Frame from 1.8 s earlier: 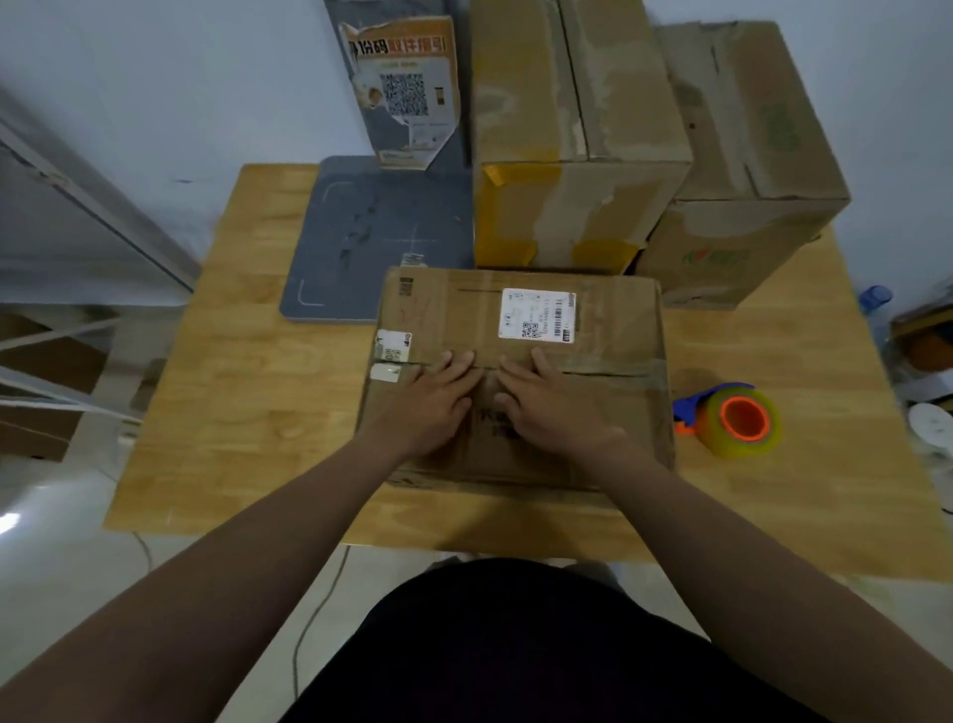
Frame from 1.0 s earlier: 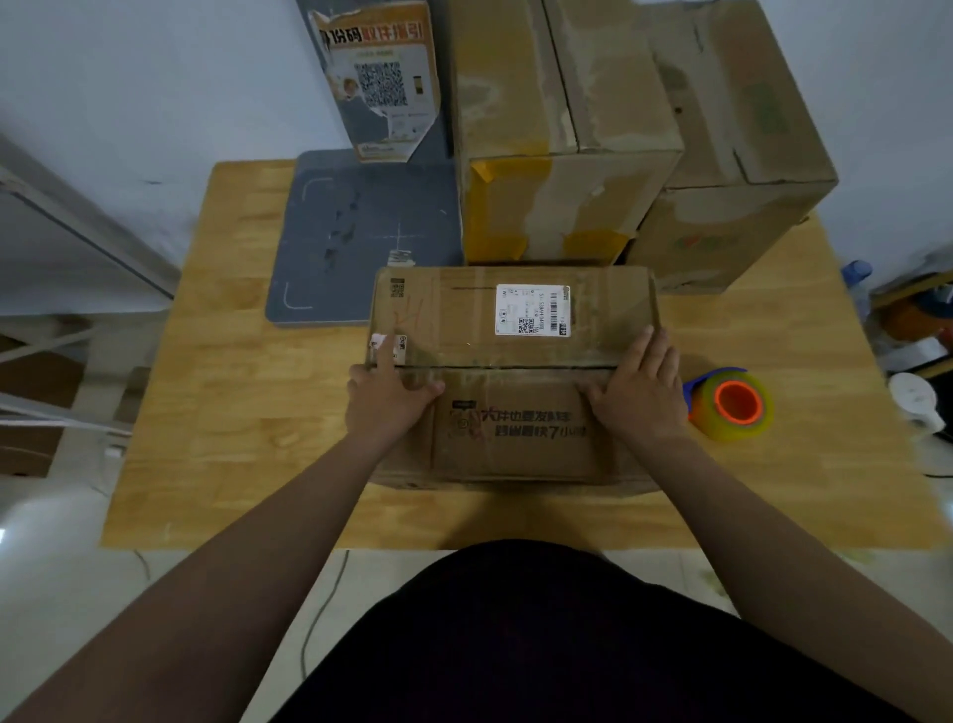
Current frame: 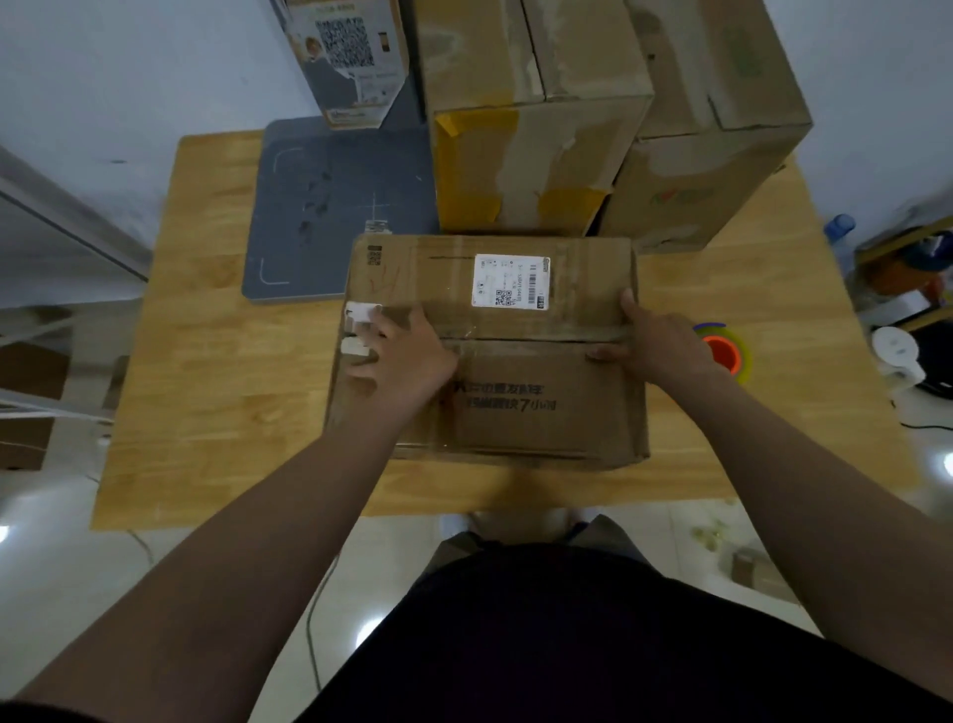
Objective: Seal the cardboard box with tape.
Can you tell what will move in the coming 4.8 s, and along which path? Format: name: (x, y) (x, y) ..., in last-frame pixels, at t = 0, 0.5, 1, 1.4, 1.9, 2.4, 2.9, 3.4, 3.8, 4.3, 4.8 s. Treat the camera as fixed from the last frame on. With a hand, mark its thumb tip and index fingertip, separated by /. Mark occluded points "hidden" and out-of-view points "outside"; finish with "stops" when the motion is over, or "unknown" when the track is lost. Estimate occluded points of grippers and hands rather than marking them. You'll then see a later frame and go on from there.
cardboard box with white shipping label: (491, 346) (470, 354) (483, 379) (511, 389) (584, 359) (602, 341) (596, 350) stops
blue and orange tape dispenser with tape roll: (722, 352) (722, 352) (722, 352) (722, 352) (722, 352) (722, 352) (722, 352) (755, 345) (849, 266) (809, 242) (744, 366)
left hand: (447, 357)/(417, 312) (646, 410)/(561, 346) (636, 482)/(581, 388) (604, 548)/(600, 444) (583, 515)/(609, 455) (654, 467)/(653, 423) (712, 312)/(727, 306) (701, 291)/(699, 297) (755, 262)/(768, 261) (709, 169)/(734, 234) (626, 316)/(646, 354)
right hand: (588, 347)/(629, 294) (582, 318)/(572, 271) (615, 345)/(608, 325) (650, 418)/(665, 395) (689, 435)/(700, 447) (737, 400)/(752, 418) (783, 344)/(778, 312) (781, 347)/(778, 320) (863, 289)/(888, 240) (847, 270)/(848, 175) (786, 377)/(786, 293)

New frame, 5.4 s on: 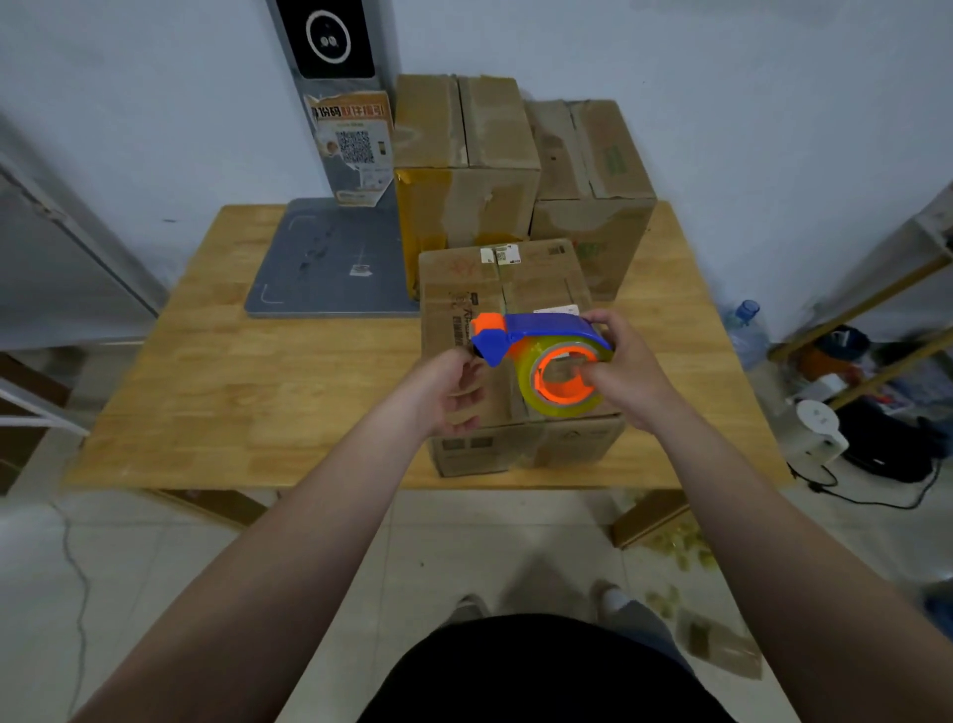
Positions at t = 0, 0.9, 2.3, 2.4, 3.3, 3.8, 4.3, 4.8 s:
blue and orange tape dispenser with tape roll: (554, 364) (616, 388) (571, 408) stops
left hand: (482, 363)/(486, 367) (518, 390)/(531, 406) (397, 419)/(404, 431) (399, 420)/(407, 430) (453, 402)/(428, 400) (477, 416)/(407, 403) (458, 414)/(441, 409) (492, 417)/(430, 389)
right hand: (576, 374)/(576, 323) (672, 409)/(635, 346) (604, 422)/(578, 376) (604, 419)/(577, 376) (606, 397)/(577, 360) (606, 399)/(578, 359) (607, 399)/(580, 357) (607, 413)/(578, 370)

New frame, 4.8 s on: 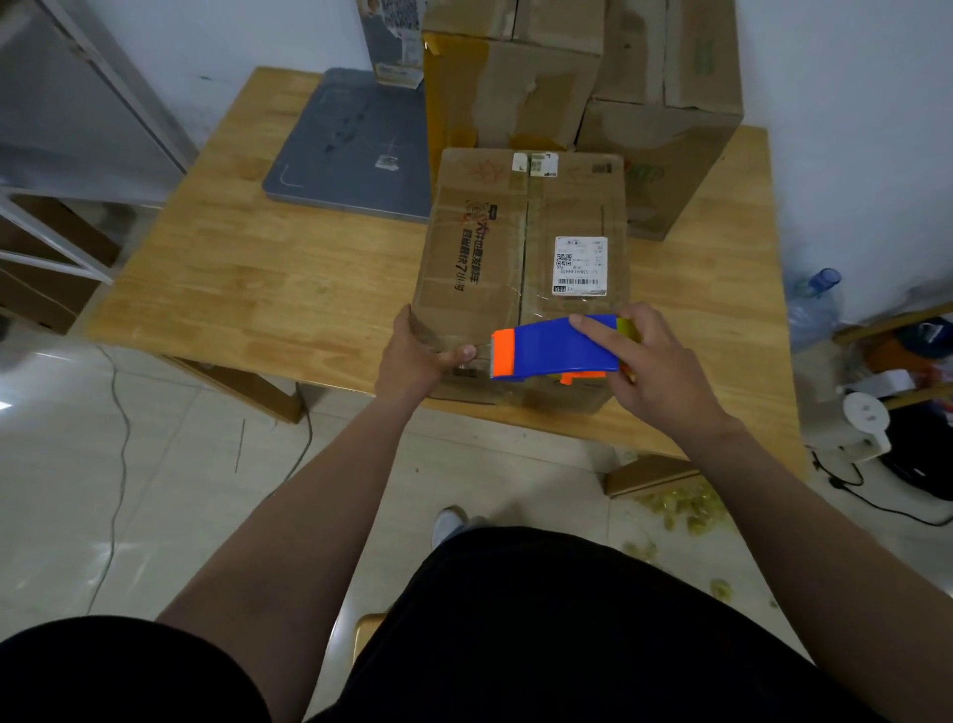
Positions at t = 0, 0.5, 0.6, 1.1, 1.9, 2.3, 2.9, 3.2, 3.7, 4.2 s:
blue and orange tape dispenser with tape roll: (563, 349) (658, 350) (654, 353) (653, 359) (654, 358) (653, 359) (656, 361) (662, 357) (722, 362) (720, 363)
left hand: (477, 347)/(420, 306) (477, 347)/(421, 304) (478, 348)/(423, 306) (533, 354)/(486, 285) (483, 370)/(448, 297) (560, 363)/(519, 290) (563, 355)/(518, 300) (559, 354)/(525, 301) (561, 354)/(521, 303) (639, 359)/(603, 304)
right hand: (602, 367)/(577, 314) (711, 369)/(682, 311) (703, 374)/(673, 318) (697, 384)/(670, 327) (698, 382)/(680, 323) (701, 378)/(681, 323) (699, 385)/(675, 333) (702, 381)/(681, 323) (765, 378)/(743, 326) (762, 377)/(739, 327)

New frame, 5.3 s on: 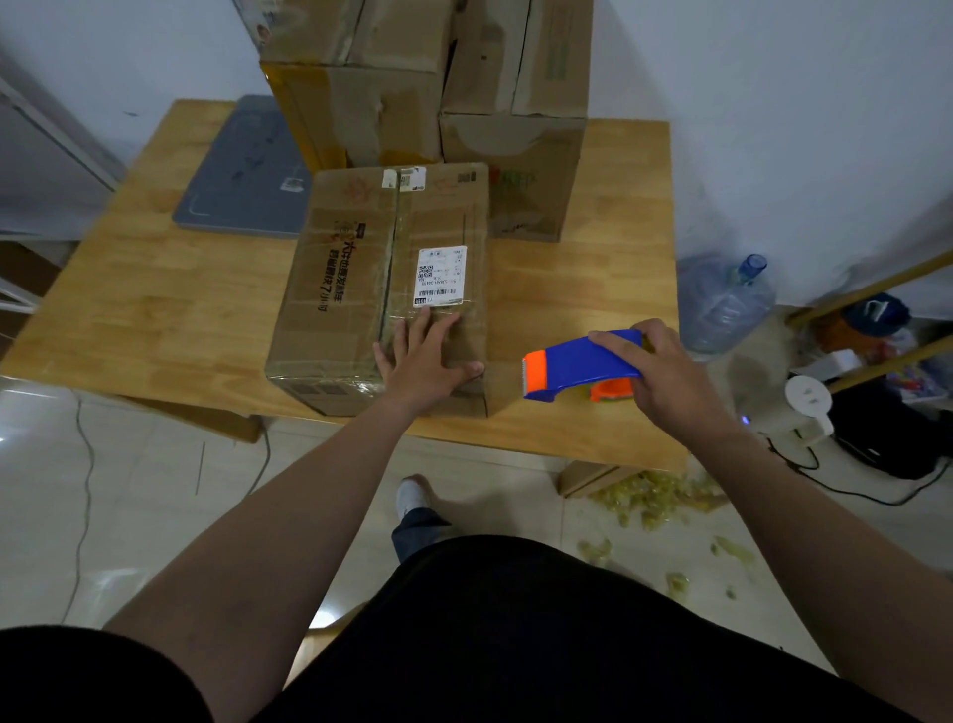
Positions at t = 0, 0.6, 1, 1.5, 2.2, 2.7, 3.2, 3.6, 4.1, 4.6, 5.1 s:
blue and orange tape dispenser with tape roll: (590, 365) (590, 394) (584, 407) (576, 396) stops
left hand: (481, 364)/(456, 315) (483, 364)/(458, 315) (482, 364)/(456, 315) (485, 365)/(454, 312) (330, 390)/(360, 370) (348, 388)/(365, 362) (330, 390)/(346, 361) (325, 405)/(330, 361) (323, 360)/(282, 333) (304, 337)/(276, 324) (369, 362)/(356, 314)
right hand: (626, 372)/(595, 331) (630, 390)/(589, 353) (617, 405)/(603, 374) (607, 399)/(600, 369) (439, 367)/(409, 347) (378, 390)/(380, 364) (377, 381)/(391, 367) (389, 383)/(401, 365) (427, 355)/(472, 342) (466, 330)/(507, 330) (377, 337)/(384, 320)

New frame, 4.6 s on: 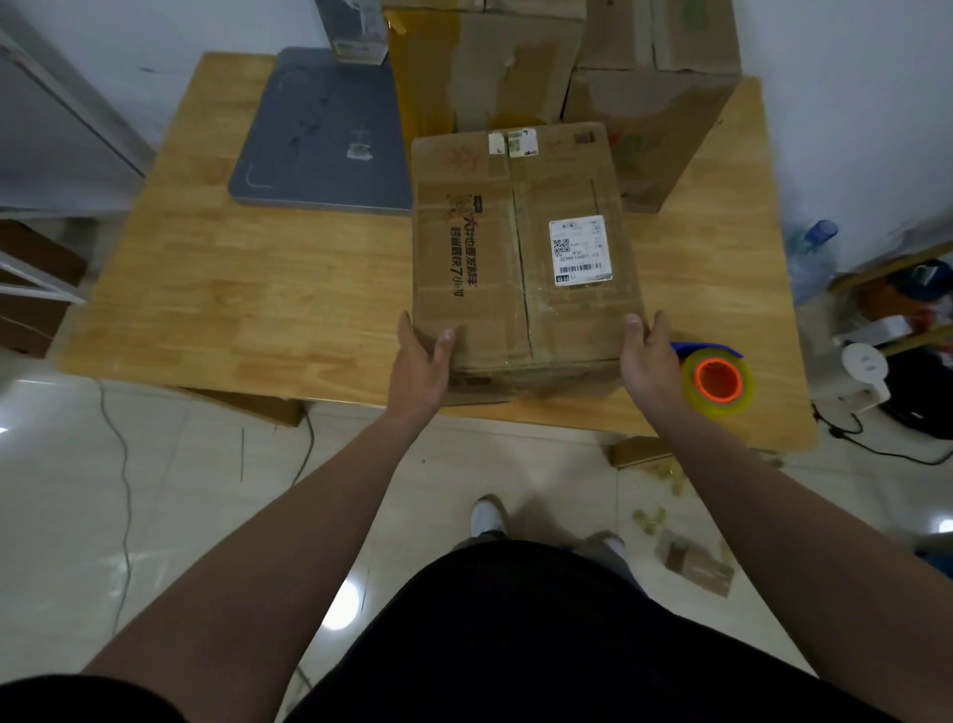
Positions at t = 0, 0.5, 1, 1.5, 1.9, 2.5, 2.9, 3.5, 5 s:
cardboard box with white shipping label: (523, 258) (523, 258) (523, 258) (523, 258) (522, 257) (521, 255) (521, 252) (516, 265) (472, 294)
left hand: (450, 327)/(405, 312) (530, 353)/(496, 300) (517, 369)/(490, 311) (455, 380)/(460, 310) (466, 383)/(418, 278) (446, 383)/(422, 320) (475, 312)/(435, 256) (487, 195)/(469, 148) (395, 319)/(318, 315)
right hand: (635, 316)/(664, 314) (542, 327)/(531, 306) (527, 366)/(531, 322) (572, 365)/(591, 308) (572, 371)/(636, 290) (585, 351)/(631, 302) (599, 336)/(640, 290) (563, 309)/(571, 262) (533, 359)/(537, 316)

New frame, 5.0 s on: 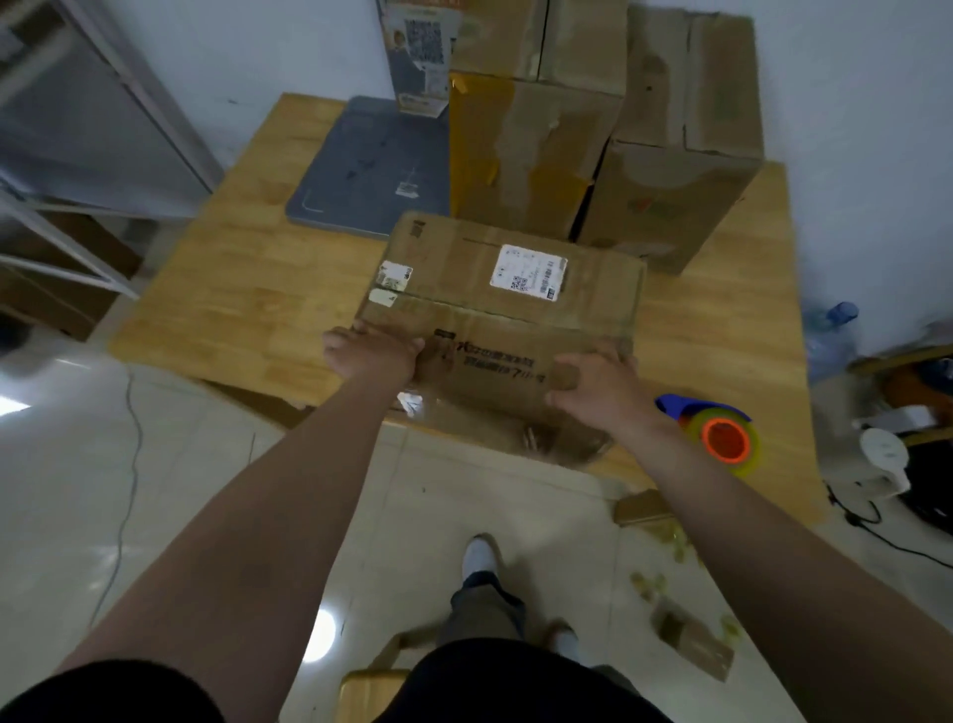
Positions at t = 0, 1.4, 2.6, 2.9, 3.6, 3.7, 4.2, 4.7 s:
cardboard box with white shipping label: (496, 328) (537, 340) (575, 298) stops
blue and orange tape dispenser with tape roll: (718, 435) (718, 435) (718, 435) (718, 435) (737, 436) (754, 415) (804, 263) (753, 226)
left hand: (422, 342)/(352, 330) (450, 454)/(451, 343) (592, 388)/(570, 299) (691, 379)/(664, 328) (690, 370)/(669, 328) (690, 365)/(669, 333) (725, 194)/(731, 221) (687, 95)/(689, 160)
right hand: (547, 394)/(555, 355) (537, 430)/(575, 381) (679, 364)/(700, 339) (719, 418)/(756, 403) (762, 444)/(777, 429) (777, 432)/(788, 409) (812, 305)/(840, 232) (756, 270)/(797, 171)

